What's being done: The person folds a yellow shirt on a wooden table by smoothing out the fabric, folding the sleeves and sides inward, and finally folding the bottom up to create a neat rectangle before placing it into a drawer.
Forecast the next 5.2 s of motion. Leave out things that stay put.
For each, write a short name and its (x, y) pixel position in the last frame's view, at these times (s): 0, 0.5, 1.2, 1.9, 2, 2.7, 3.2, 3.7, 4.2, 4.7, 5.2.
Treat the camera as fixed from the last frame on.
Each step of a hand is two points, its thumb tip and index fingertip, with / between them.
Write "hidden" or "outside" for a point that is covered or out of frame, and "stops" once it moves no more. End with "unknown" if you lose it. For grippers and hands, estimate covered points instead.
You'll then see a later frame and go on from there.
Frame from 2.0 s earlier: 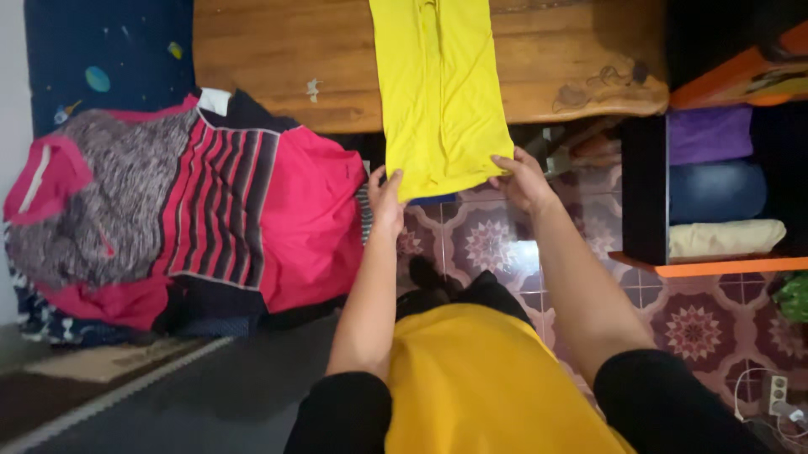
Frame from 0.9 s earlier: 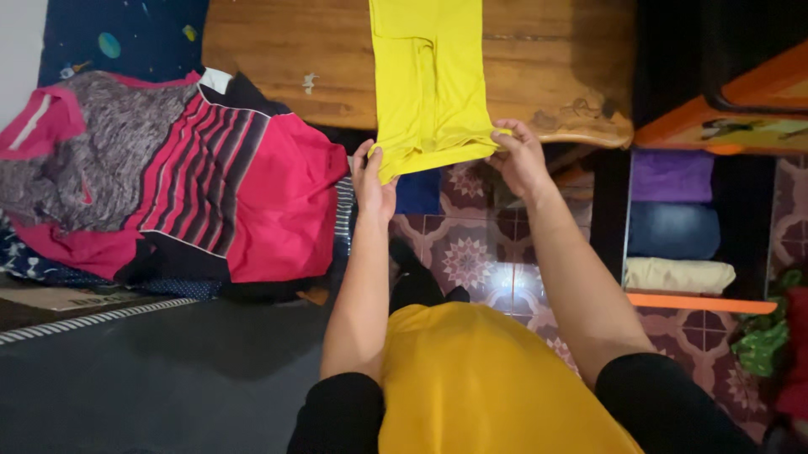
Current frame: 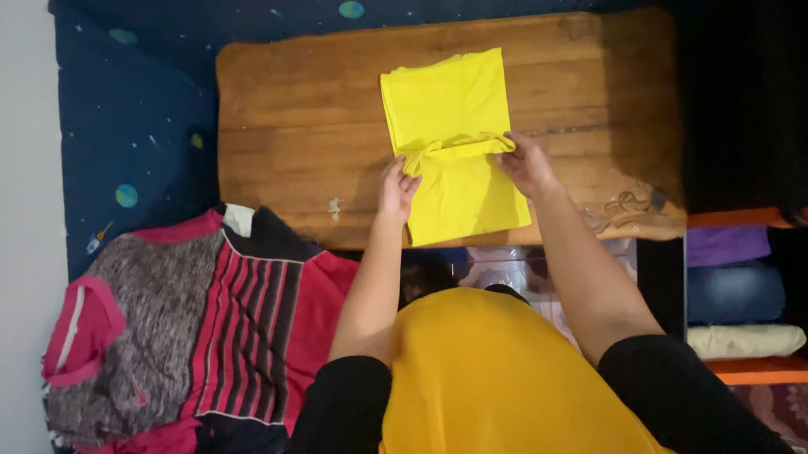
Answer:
yellow shirt: (453, 146) (442, 125) (440, 69) (440, 69) (440, 69) (456, 170) (455, 178) (457, 172) (465, 174) (499, 198) (499, 189)
left hand: (399, 161)/(402, 155) (391, 150)/(392, 152) (421, 149)/(411, 125) (448, 177)/(450, 150) (433, 183)/(434, 157) (410, 237)/(404, 237) (415, 244)/(404, 238) (411, 259)/(414, 236) (413, 245)/(415, 239) (431, 254)/(429, 248) (415, 192)/(413, 185)
right hand: (515, 137)/(507, 136) (499, 124)/(500, 130) (459, 133)/(457, 103) (463, 160)/(463, 134) (481, 164)/(482, 139) (514, 215)/(516, 206) (521, 221)/(518, 221) (516, 234)/(523, 204) (523, 233)/(513, 217) (548, 219)/(542, 207) (559, 164)/(556, 165)

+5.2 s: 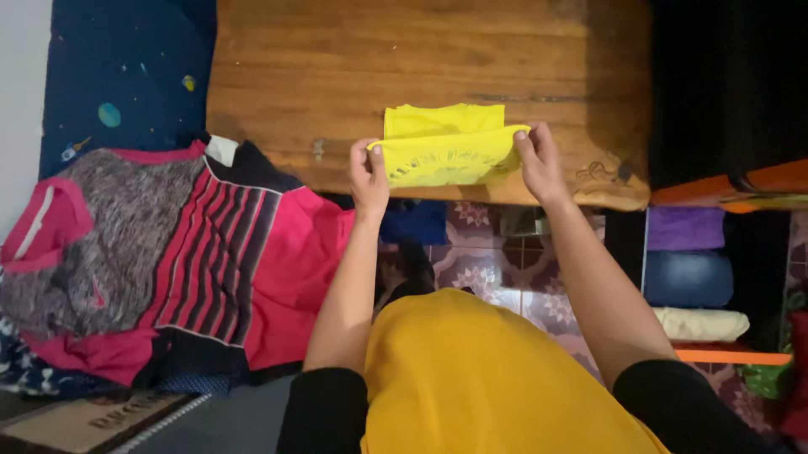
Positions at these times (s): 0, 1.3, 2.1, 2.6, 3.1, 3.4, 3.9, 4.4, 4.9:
yellow shirt: (448, 146) (424, 134) (418, 138) (425, 156) stops
left hand: (377, 151)/(377, 145) (369, 108)/(370, 101) (378, 133)/(376, 113) (392, 174)/(393, 149) (397, 188)/(398, 164) (401, 202)/(398, 176) (394, 168)/(391, 145) (392, 149)/(386, 120) (386, 132)/(369, 111)
right hand: (521, 138)/(519, 139) (477, 107)/(487, 102) (466, 126)/(483, 101) (462, 173)/(470, 149) (454, 185)/(459, 160) (451, 199)/(456, 166) (451, 169)/(459, 141) (447, 141)/(458, 111) (463, 129)/(493, 106)

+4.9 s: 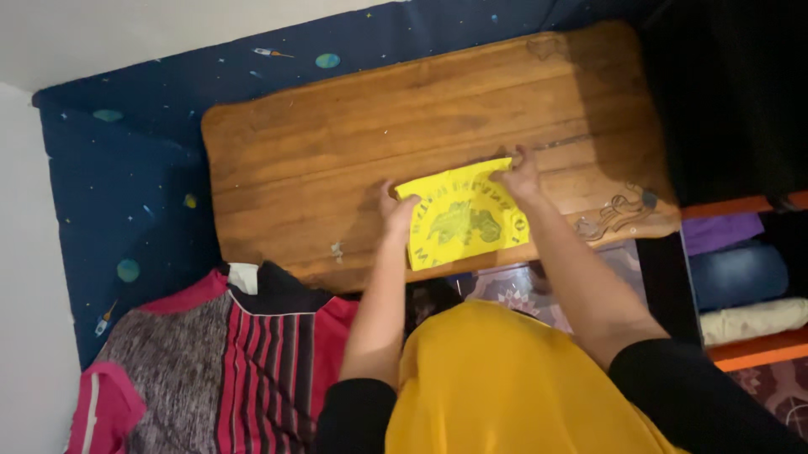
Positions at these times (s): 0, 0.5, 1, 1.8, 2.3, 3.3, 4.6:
yellow shirt: (462, 214) (443, 156) (443, 181) (443, 181) (443, 181) (464, 230) outside
left hand: (418, 196)/(394, 178) (393, 199)/(406, 190) (427, 216)/(419, 189) (416, 215)/(412, 192) (428, 182)/(418, 158) (417, 229)/(402, 226) (471, 406)/(484, 385)
right hand: (493, 173)/(516, 143) (512, 175)/(502, 169) (464, 198)/(463, 170) (483, 200)/(486, 173) (449, 185)/(449, 155) (490, 215)/(494, 193) (602, 422)/(570, 399)

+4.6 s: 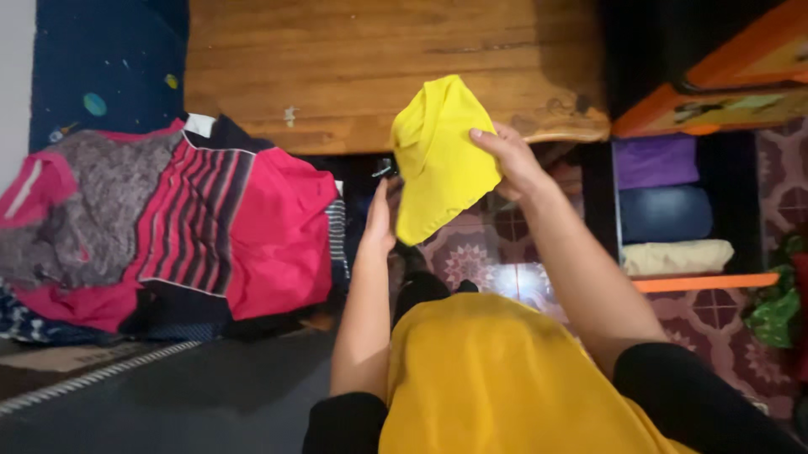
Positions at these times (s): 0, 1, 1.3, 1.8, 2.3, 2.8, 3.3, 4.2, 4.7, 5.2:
yellow shirt: (443, 156) (555, 389) (596, 385) (681, 337) (646, 283) (598, 246) (568, 213) (565, 208) (558, 216) (563, 201)
left hand: (385, 177)/(403, 174) (486, 410)/(515, 387) (534, 415)/(559, 392) (655, 364)/(662, 345) (616, 280)/(625, 272) (585, 227)/(581, 220) (554, 185)/(547, 179) (564, 204)/(565, 196) (565, 209)/(561, 206) (574, 190)/(550, 172)
right hand: (474, 129)/(458, 124) (640, 388)/(613, 366) (695, 402)/(666, 365) outside/(776, 316) (751, 267)/(732, 251) (681, 215)/(671, 209) (630, 182)/(624, 180) (617, 199)/(616, 192) (620, 204)/(613, 194) (610, 186)/(622, 167)

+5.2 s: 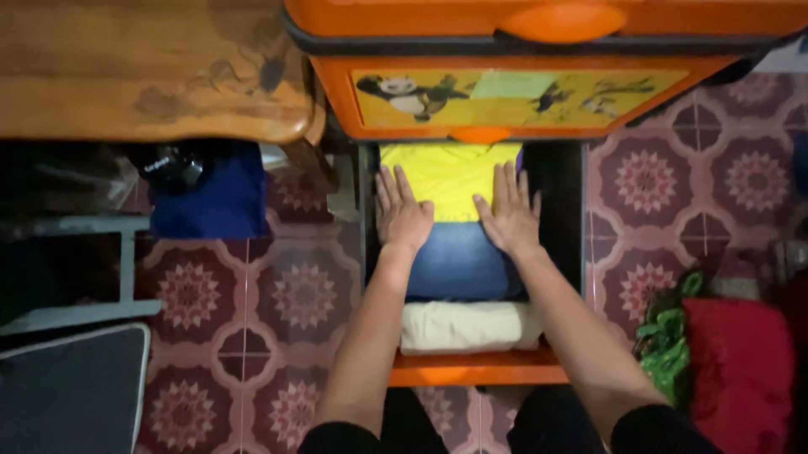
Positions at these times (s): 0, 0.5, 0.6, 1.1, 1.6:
left hand: (425, 200)/(394, 166) (421, 128)/(396, 106) (418, 134)/(392, 115) (416, 226)/(412, 204) (429, 350)/(432, 331)
right hand: (476, 200)/(500, 167) (466, 136)/(490, 103) (468, 143)/(489, 108) (498, 203)/(510, 173) (522, 357)/(513, 324)

